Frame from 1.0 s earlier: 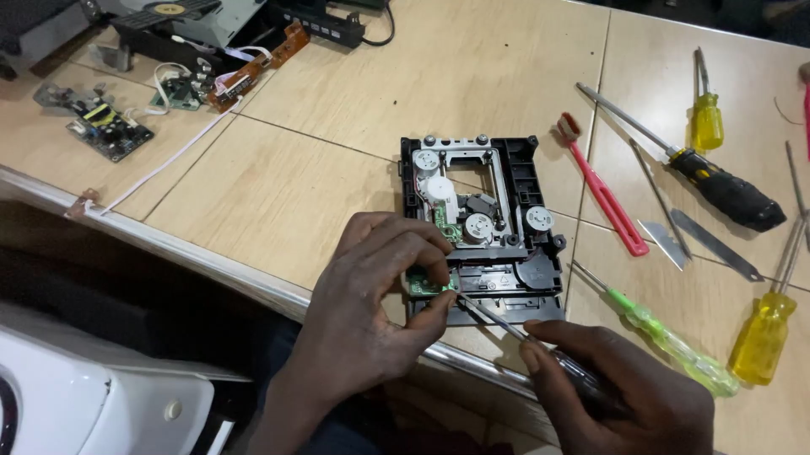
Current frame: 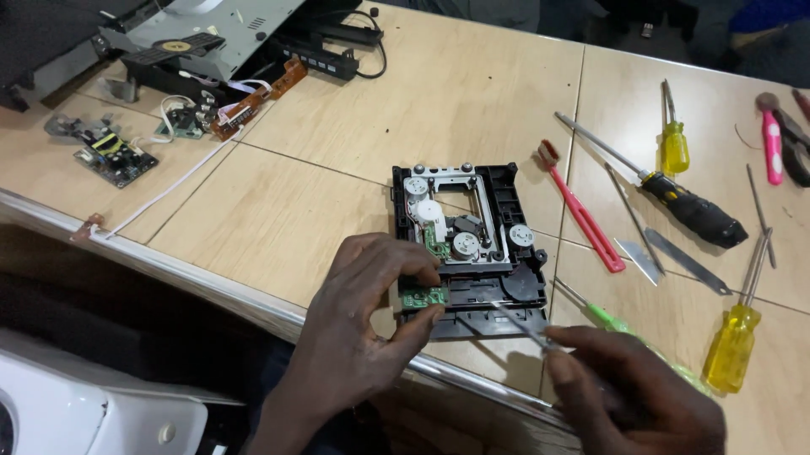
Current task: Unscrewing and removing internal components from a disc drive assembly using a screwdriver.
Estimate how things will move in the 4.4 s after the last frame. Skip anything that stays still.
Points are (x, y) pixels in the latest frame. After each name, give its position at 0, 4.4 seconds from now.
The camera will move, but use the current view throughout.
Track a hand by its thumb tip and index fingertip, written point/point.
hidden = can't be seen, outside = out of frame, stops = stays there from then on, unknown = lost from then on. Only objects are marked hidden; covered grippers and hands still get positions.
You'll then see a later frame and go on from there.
slim dark-handled screwdriver: (557, 349) (553, 254)
left hand: (439, 308)/(433, 286) (489, 143)/(470, 175)
right hand: (556, 354)/(553, 338) (556, 280)/(533, 231)

